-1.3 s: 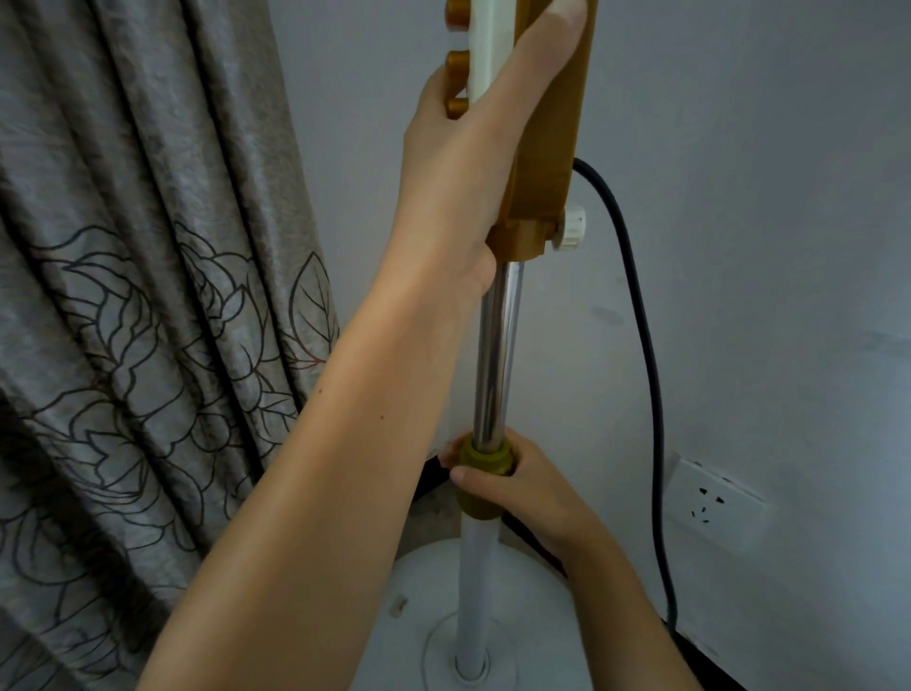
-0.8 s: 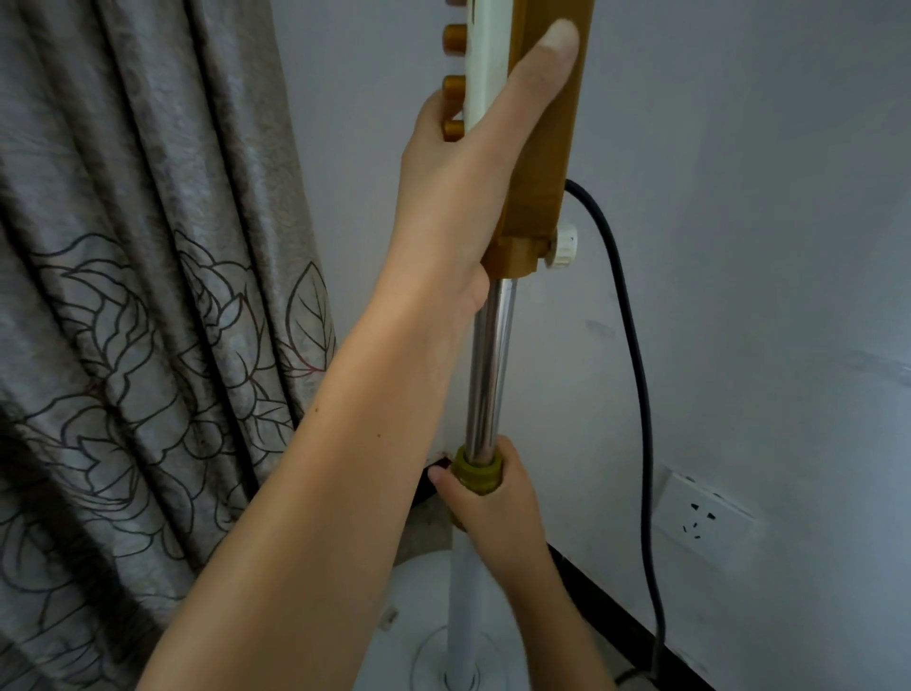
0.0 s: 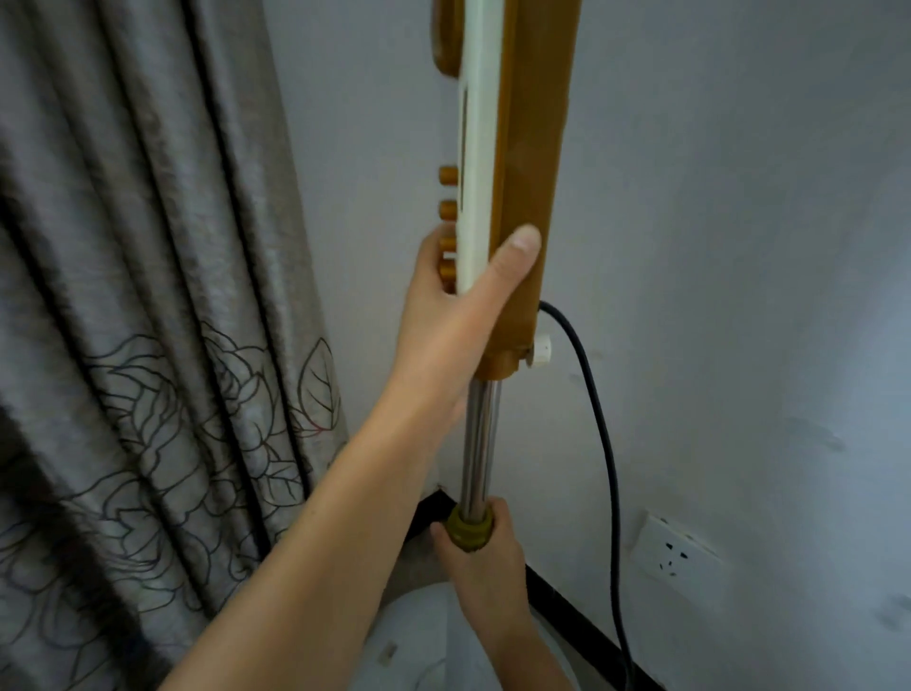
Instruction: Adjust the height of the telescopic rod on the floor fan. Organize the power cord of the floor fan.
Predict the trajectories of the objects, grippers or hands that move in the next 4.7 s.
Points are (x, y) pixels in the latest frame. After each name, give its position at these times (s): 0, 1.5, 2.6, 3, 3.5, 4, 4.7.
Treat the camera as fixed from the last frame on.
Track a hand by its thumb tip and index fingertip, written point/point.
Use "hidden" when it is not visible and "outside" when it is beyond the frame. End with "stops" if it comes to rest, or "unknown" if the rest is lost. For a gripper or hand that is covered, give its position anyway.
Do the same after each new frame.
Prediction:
floor fan with blue blades: (512, 185) (481, 127) stops
black power cord: (612, 470) (612, 470) (451, 469) outside (459, 13) (362, 108) outside
left hand: (531, 237)/(487, 211) (520, 241)/(459, 134) outside (246, 7)/(282, 83) outside outside (568, 48)/(636, 97)
right hand: (428, 522)/(457, 518) (370, 19)/(479, 24) (717, 297)/(658, 326) (741, 130)/(733, 153) (476, 192)/(443, 198) (507, 127)/(495, 139) outside

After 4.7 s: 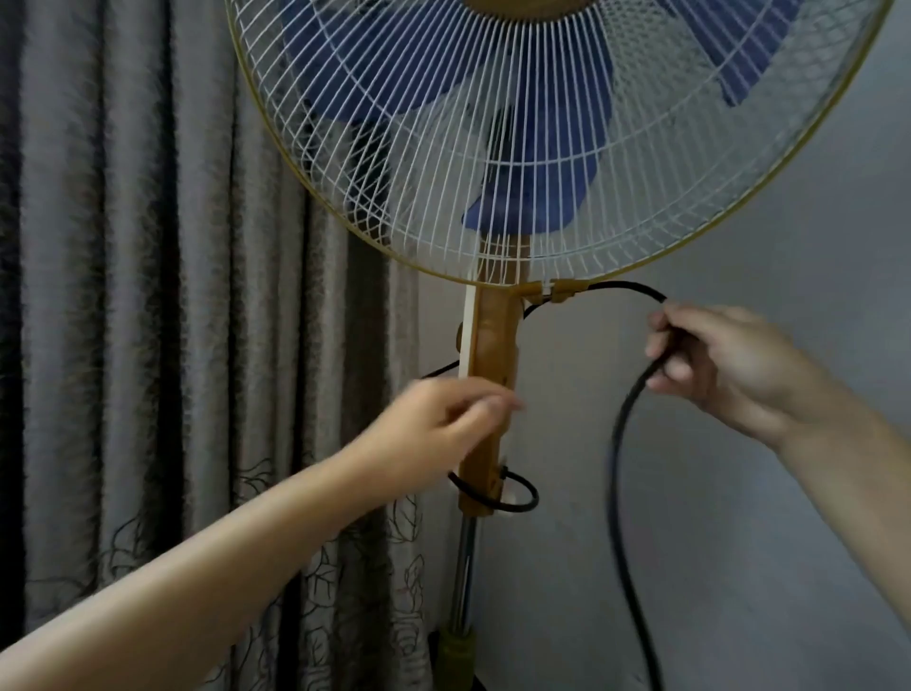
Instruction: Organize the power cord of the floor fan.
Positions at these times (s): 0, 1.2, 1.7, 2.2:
black power cord: (648, 370) (433, 358) (615, 203) outside
left hand: (506, 404)/(533, 415) (422, 276)/(441, 291) unknown
right hand: (659, 302)/(656, 322) (485, 411)/(470, 412) unknown

